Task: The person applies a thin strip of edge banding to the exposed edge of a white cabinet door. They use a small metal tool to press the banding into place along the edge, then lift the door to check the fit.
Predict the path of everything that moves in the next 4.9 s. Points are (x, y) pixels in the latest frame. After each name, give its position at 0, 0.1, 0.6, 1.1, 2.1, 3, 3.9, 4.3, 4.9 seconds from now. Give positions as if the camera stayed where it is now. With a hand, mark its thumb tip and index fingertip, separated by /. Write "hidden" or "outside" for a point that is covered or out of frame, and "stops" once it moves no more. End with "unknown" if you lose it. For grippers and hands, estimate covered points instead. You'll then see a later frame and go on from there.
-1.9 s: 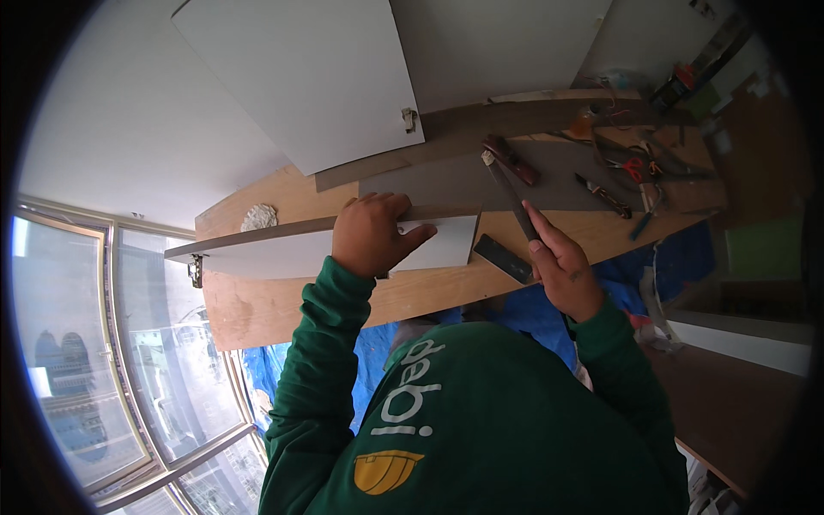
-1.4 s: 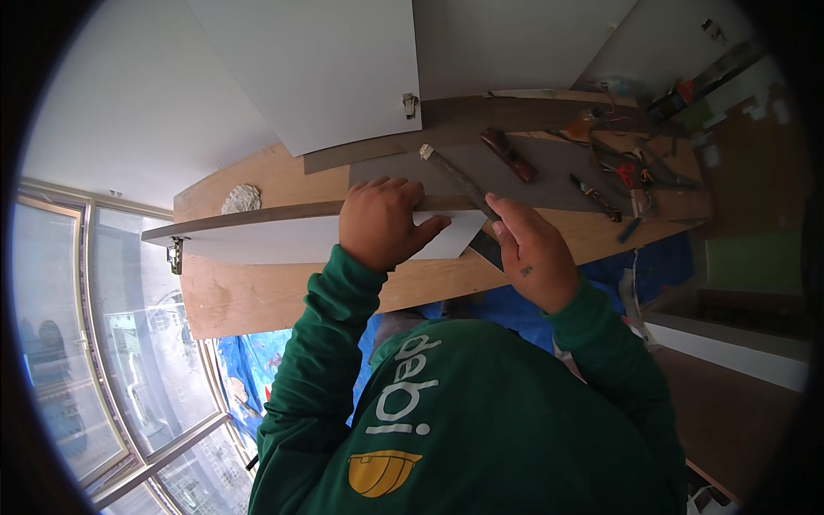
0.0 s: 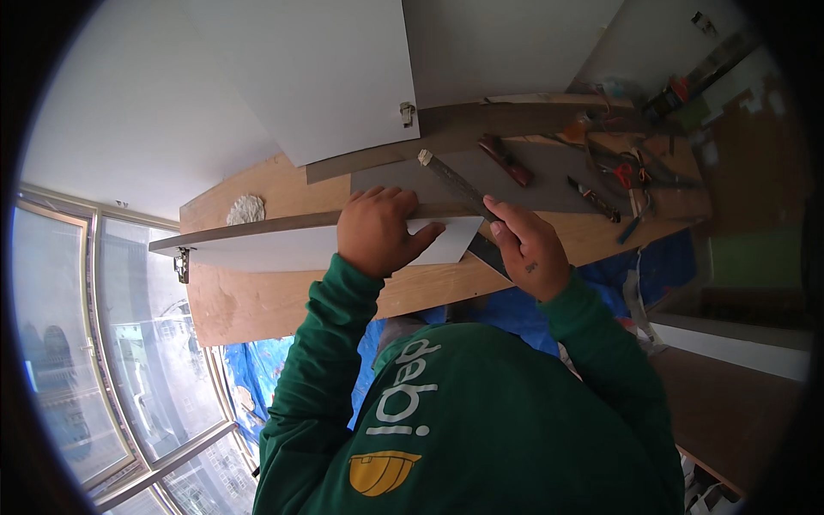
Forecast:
white cabinet door with brown edging: (315, 242) (315, 242) (316, 240) (316, 241) (317, 242) (328, 240) (345, 241) (345, 238) (326, 238)
flat metal file with black handle: (492, 216) (511, 216) (512, 210) (502, 210) (496, 222) (532, 234) (518, 242) (513, 242) (482, 243)
left hand: (435, 228)/(403, 220) (434, 229)/(402, 221) (434, 228)/(401, 223) (433, 230)/(400, 224) (433, 229)/(400, 221) (482, 219)/(452, 206) (475, 204)/(448, 212) (468, 192)/(442, 207) (442, 179)/(420, 200)
right hand: (500, 227)/(491, 202) (511, 226)/(502, 200) (513, 218)/(503, 194) (506, 226)/(495, 201) (507, 233)/(495, 206) (532, 238)/(527, 216) (519, 252)/(518, 227) (510, 250)/(510, 221) (477, 261)/(482, 226)

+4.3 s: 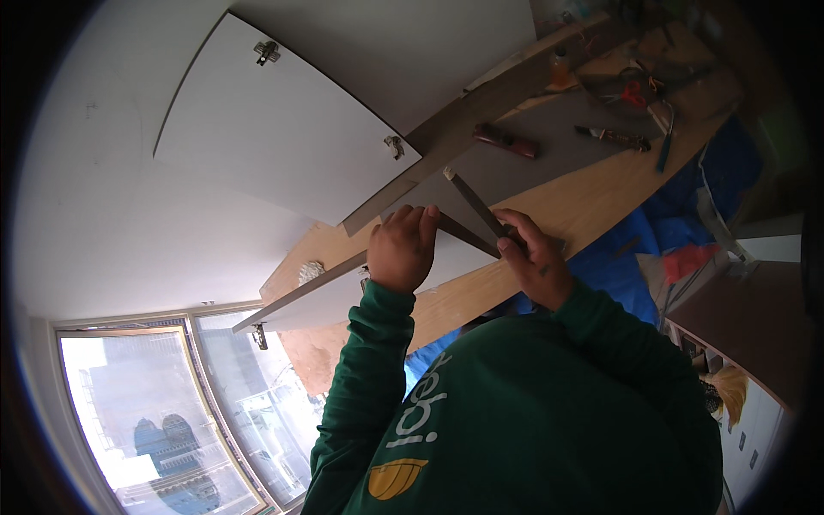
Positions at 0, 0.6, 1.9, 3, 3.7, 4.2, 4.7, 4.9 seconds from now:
flat metal file with black handle: (502, 233) (473, 246) (458, 223) (471, 246) (492, 195) (509, 216) (514, 214) (507, 205)
left hand: (434, 209)/(425, 229) (408, 208)/(407, 229) (407, 214)/(405, 238) (409, 217)/(405, 237) (420, 218)/(416, 231) (447, 214)/(445, 219) (378, 188)/(388, 188) (377, 189)/(384, 186)
right hand: (500, 243)/(493, 214) (478, 263)/(462, 232) (459, 241)/(446, 205) (480, 257)/(454, 219) (491, 205)/(474, 175) (505, 223)/(495, 195) (506, 224)/(480, 207) (492, 216)/(466, 204)

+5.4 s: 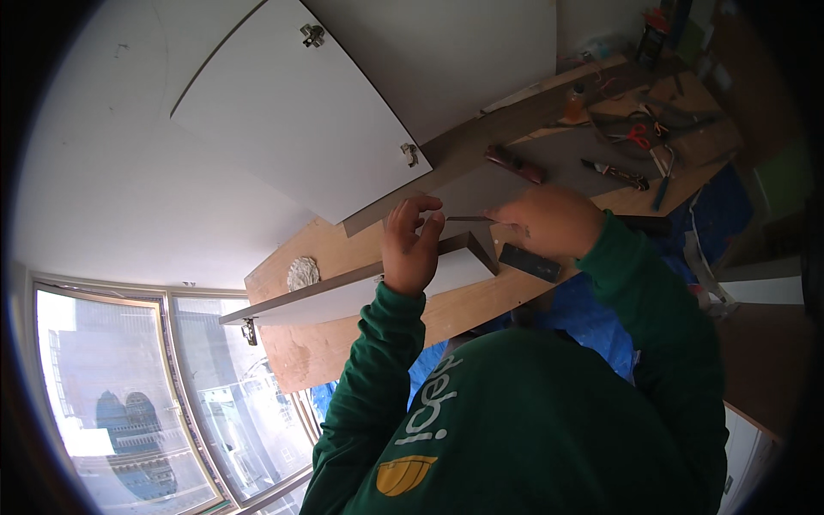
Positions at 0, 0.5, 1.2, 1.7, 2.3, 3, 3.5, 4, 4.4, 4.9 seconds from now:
flat metal file with black handle: (525, 221) (556, 264) (557, 257) (550, 254) (511, 257) (504, 257) (498, 236) (494, 234) (494, 232) (522, 236)
left hand: (438, 213)/(438, 207) (465, 239)/(465, 227) (456, 248)/(458, 243) (468, 242)/(453, 233) (457, 254)/(421, 256) stops
right hand: (513, 226)/(488, 215) (548, 265)/(533, 245) (549, 262)/(540, 241) (542, 261)/(537, 245) (500, 259)/(504, 258) (489, 254)/(501, 254) (490, 238)/(503, 240) (488, 239)/(503, 241) (490, 238)/(504, 240) (508, 234)/(522, 239)

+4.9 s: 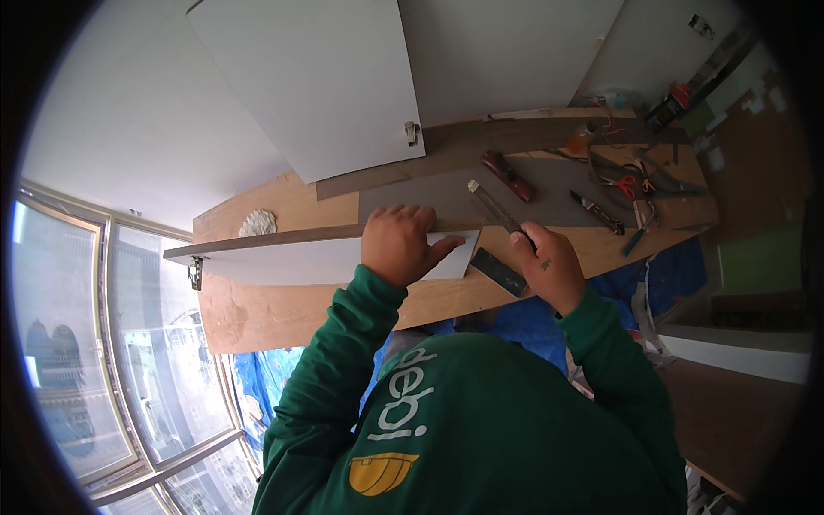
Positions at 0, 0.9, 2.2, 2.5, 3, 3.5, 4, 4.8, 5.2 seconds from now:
white cabinet door with brown edging: (323, 256) (324, 255) (343, 255) (341, 255) (335, 253) (330, 253) stops
flat metal file with black handle: (523, 238) (541, 240) (533, 265) (531, 263) (529, 254) (541, 226) (552, 225) (534, 253) (529, 250)
left hand: (457, 241)/(421, 233) (456, 241)/(420, 233) (473, 224)/(452, 234) (466, 217)/(457, 229) (451, 234)/(460, 216) (434, 228)/(443, 193) (468, 244)/(474, 223) (479, 232)/(464, 228) (477, 228)/(468, 226)
right hand: (511, 232)/(520, 241) (535, 240)/(539, 249) (530, 261)/(530, 269) (528, 262)/(527, 266) (524, 259)/(517, 253) (517, 231)/(500, 217) (533, 223)/(523, 213) (527, 251)/(520, 234) (521, 249)/(513, 232)

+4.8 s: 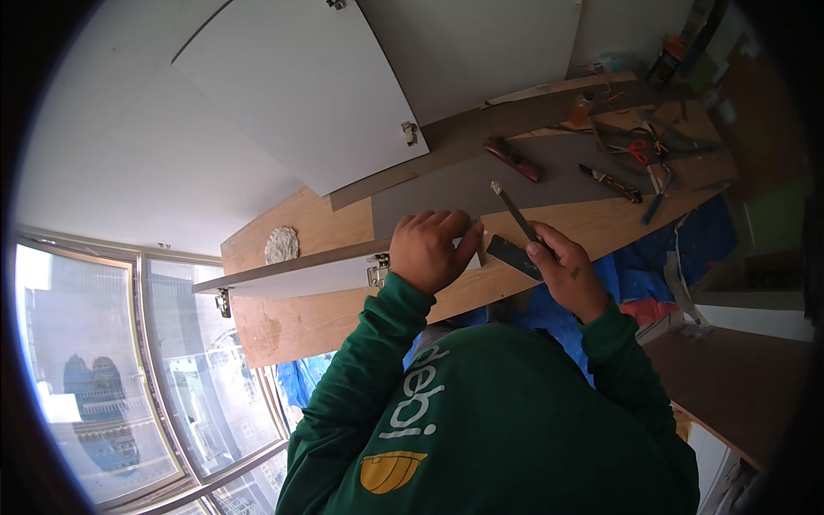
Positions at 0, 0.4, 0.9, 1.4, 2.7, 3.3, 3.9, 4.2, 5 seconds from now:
white cabinet door with brown edging: (333, 272) (332, 271) (333, 270) (331, 270) (330, 270) (330, 270) (334, 270) (340, 270) (355, 267)
flat metal file with black handle: (538, 243) (532, 241) (512, 242) (498, 237) (502, 232) (501, 230) (531, 251) (537, 258) (557, 282)
left hand: (478, 230)/(463, 227) (474, 226)/(467, 224) (442, 223)/(434, 231) (438, 230)/(432, 233) (442, 229)/(433, 235) (441, 229)/(434, 233) (476, 237)/(458, 223) (470, 215)/(456, 225) (462, 227)/(447, 222)
right hand: (529, 242)/(522, 225) (522, 242)/(515, 223) (503, 243)/(503, 228) (489, 237)/(499, 231) (492, 235)/(502, 225) (490, 234)/(504, 236) (522, 248)/(519, 244) (532, 261)/(525, 261) (555, 267)/(549, 275)

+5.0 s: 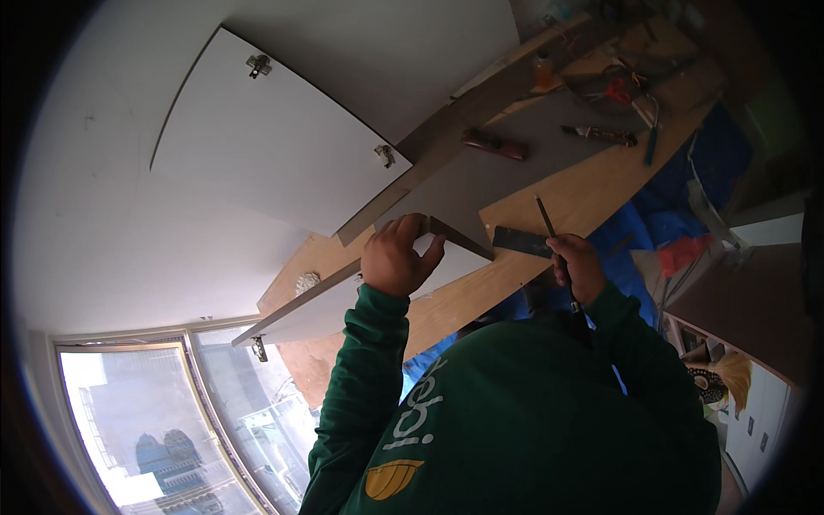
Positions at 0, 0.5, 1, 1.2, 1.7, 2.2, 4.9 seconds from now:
white cabinet door with brown edging: (348, 294) (348, 295) (348, 295) (348, 297) (346, 299) (342, 297) (329, 302)
flat metal file with black handle: (560, 255) (558, 257) (554, 256) (552, 253) (568, 249) (604, 291) (544, 204)
left hand: (436, 230)/(421, 230) (421, 218)/(418, 222) (424, 236)/(425, 231) (425, 234)/(426, 231) (438, 230)/(431, 221) (447, 281)/(440, 265) (435, 249)/(440, 224)
right hand: (553, 240)/(550, 250) (552, 242)/(550, 251) (547, 243)/(546, 251) (544, 245)/(544, 254) (558, 235)/(557, 244) (595, 292)/(600, 300) (524, 207)/(531, 212)

